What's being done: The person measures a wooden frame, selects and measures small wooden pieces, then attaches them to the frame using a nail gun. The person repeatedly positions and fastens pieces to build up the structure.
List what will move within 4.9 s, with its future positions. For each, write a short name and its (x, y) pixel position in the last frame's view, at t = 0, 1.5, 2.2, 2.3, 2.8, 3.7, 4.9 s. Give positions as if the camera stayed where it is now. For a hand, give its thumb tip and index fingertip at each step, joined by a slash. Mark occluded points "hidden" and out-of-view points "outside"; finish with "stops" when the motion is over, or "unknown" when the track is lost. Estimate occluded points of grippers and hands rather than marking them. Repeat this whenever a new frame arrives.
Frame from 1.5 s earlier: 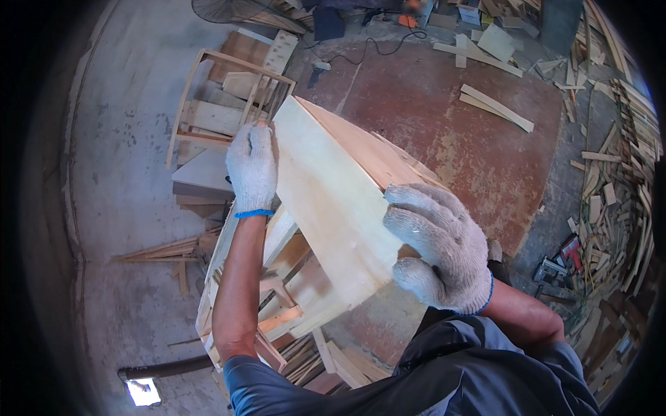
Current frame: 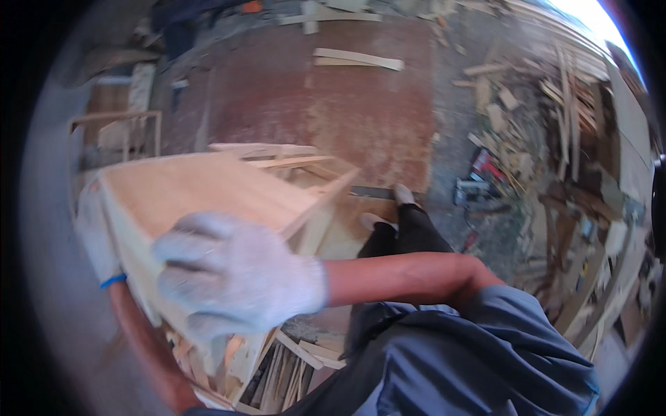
blue-grey pneumatic nail gun: (471, 191) (471, 191) (461, 201) (458, 201) (491, 176) (319, 33) (268, 221)
pale plywood panel: (140, 265) hidden hidden hidden (153, 301) (191, 229) (186, 267)
left hand: (96, 203)/(95, 187) (397, 266)/(396, 262) (406, 256)/(405, 243) (408, 256)/(406, 241) (82, 303)/(64, 258) (139, 191)/(137, 177) (131, 203)/(138, 192)
right hand: (206, 327)/(176, 284) (459, 222)/(461, 221) (456, 208)/(465, 208) (455, 210)/(464, 210) (508, 226)/(493, 187) (401, 386)/(359, 227) (327, 219)/(310, 182)

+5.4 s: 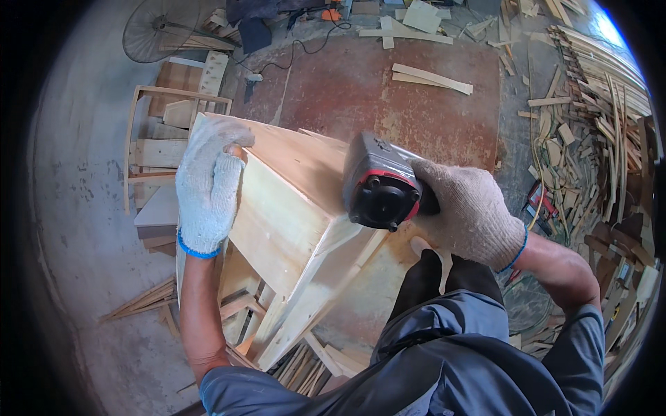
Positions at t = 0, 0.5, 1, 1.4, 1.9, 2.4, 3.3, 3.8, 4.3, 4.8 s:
blue-grey pneumatic nail gun: (383, 187) (387, 187) (558, 182) (487, 186) (521, 132) (482, 109) (447, 138) (402, 158) outside (223, 26)
pale plywood panel: (273, 220) (272, 226) (240, 252) (243, 238) (257, 228) (272, 205) (274, 198) (252, 219) (232, 202) (205, 223)
left hand: (240, 145)/(243, 141) (242, 143)/(245, 138) (252, 132)/(253, 123) (255, 123)/(258, 119) (261, 124)/(262, 119) (270, 110)/(269, 105) (265, 103)/(272, 99) (245, 128)/(251, 112) (208, 153)/(219, 155) (196, 160)/(208, 145)
right hand: (418, 205)/(407, 171) (424, 207)/(410, 167) (577, 234)/(537, 183) (496, 281)/(476, 251) (510, 288)/(522, 229) (486, 302)/(495, 231) (455, 346)/(456, 287) (424, 326)/(384, 206) (222, 49)/(240, 21) (203, 62)/(217, 48)

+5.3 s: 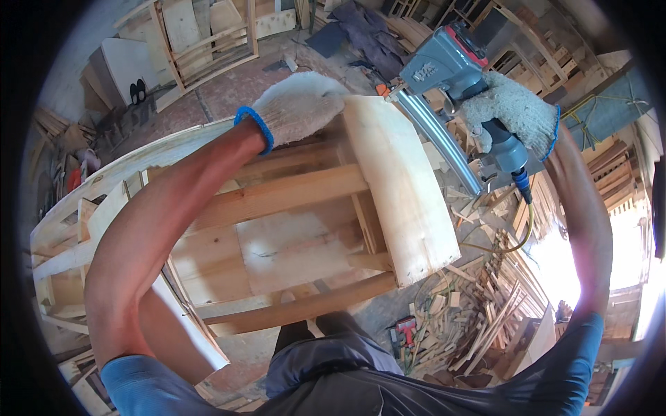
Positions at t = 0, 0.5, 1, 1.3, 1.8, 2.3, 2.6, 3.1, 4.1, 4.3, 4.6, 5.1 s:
blue-grey pneumatic nail gun: (450, 83) (433, 74) (423, 62) (415, 63) (460, 111) (468, 140) (500, 147) (508, 175) (393, 318) (385, 326) (367, 328) (361, 332)
pale plywood panel: (108, 208) (108, 208) (108, 208) (108, 208) (108, 208) (108, 208) (108, 208) (98, 243) (89, 304) (68, 284) (85, 289) (76, 303)
left hand: (338, 101)/(339, 97) (332, 64)/(323, 81) (331, 61)/(331, 67) (316, 46)/(317, 47) (346, 65)/(346, 78) (344, 65)/(342, 79) (343, 64)/(344, 80) (342, 69)/(337, 72) (108, 286)/(107, 270) (112, 327)/(85, 281) (135, 356)/(118, 326) (112, 362)/(99, 338)
right hand: (463, 111)/(467, 112) (453, 101)/(452, 101) (446, 101)/(436, 91) (435, 85)/(432, 91) (478, 152)/(468, 133) (486, 190)/(481, 162) (513, 190)/(511, 170) (512, 208)/(510, 193) (394, 326)/(394, 328) (384, 335)/(384, 336) (365, 336)/(366, 339) (358, 340)/(360, 341)

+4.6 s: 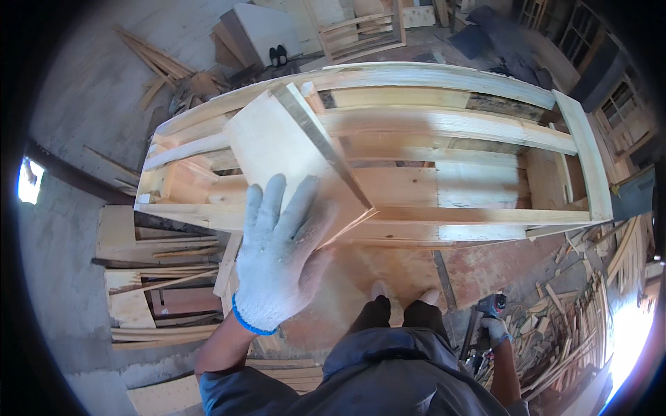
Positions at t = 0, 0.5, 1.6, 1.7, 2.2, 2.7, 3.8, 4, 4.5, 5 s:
blue-grey pneumatic nail gun: (487, 314) (479, 317) (479, 336) (478, 331) (482, 318) (480, 319) (576, 293) (586, 282) (594, 277) (602, 278)
pale plywood panel: (286, 161) (274, 168) (579, 158) (576, 139) (556, 143) (554, 138) (519, 170) (520, 170) (523, 171) (528, 169)
left hand: (316, 254)/(324, 210) (282, 252)/(298, 211) (565, 239)/(586, 208) (572, 232)/(591, 198) (564, 221)/(578, 181) (563, 224)/(580, 184) (534, 83)/(514, 79) (534, 82)/(517, 80) (536, 83)/(516, 80) (537, 86)/(521, 83)
right hand: (482, 322)/(482, 324) (474, 324)/(474, 326) (473, 342)/(471, 344) (472, 339)/(470, 342) (476, 326)/(474, 329) (474, 327)/(473, 330) (558, 325)/(569, 301) (568, 319)/(578, 294) (577, 315)/(583, 294) (585, 313)/(591, 297)

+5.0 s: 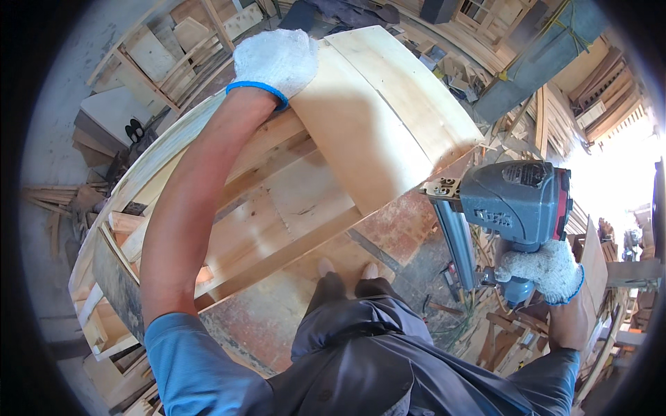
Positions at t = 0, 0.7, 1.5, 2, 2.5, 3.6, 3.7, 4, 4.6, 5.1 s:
blue-grey pneumatic nail gun: (508, 210) (532, 191) (519, 168) (497, 177) (505, 169) (407, 41) (413, 40) (379, 36) (420, 2) (577, 182)
left hand: (308, 43)/(295, 51) (306, 43)/(293, 49) (306, 47)/(299, 51) (308, 43)/(292, 53) (309, 44)/(296, 52) (298, 44)/(289, 54) (305, 41)/(296, 52) (304, 39)/(297, 52) (284, 25)/(284, 41) (248, 20)/(257, 34)
right hand: (498, 266)/(502, 238) (530, 250)/(528, 230) (527, 235)/(529, 181) (510, 246)/(504, 205) (519, 245)/(514, 180) (443, 77)/(440, 70) (448, 78)/(445, 71) (419, 54)/(413, 48) (455, 11)/(442, 5) (570, 214)/(559, 173)

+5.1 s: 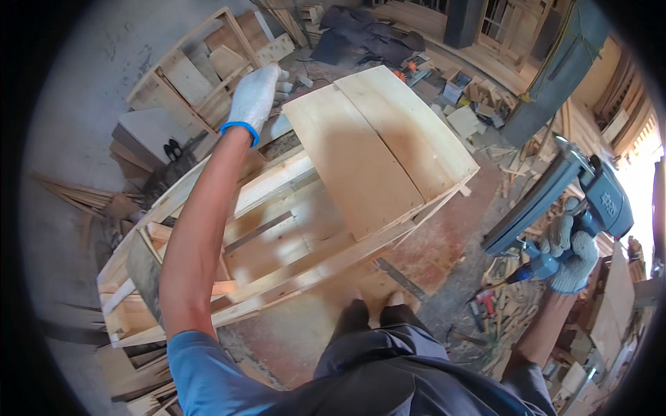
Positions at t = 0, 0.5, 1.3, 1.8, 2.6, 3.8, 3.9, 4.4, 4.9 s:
blue-grey pneumatic nail gun: (583, 203) (499, 286) (482, 363) (514, 368) outside outside stops
yellow tape measure: hidden hidden (537, 403) (537, 403) (537, 403) (570, 375) (574, 366) stops
left hand: (275, 66)/(285, 77) outside (447, 373)/(444, 369) (469, 397)/(469, 393) (478, 407)/(476, 405) (565, 373)/(574, 369) (571, 364)/(580, 360) (530, 391)/(533, 391) (528, 390)/(532, 386)
right hand: (575, 237)/(565, 196) (494, 301)/(489, 288) (470, 372)/(472, 364) (505, 380)/(504, 369) outside outside outside stops

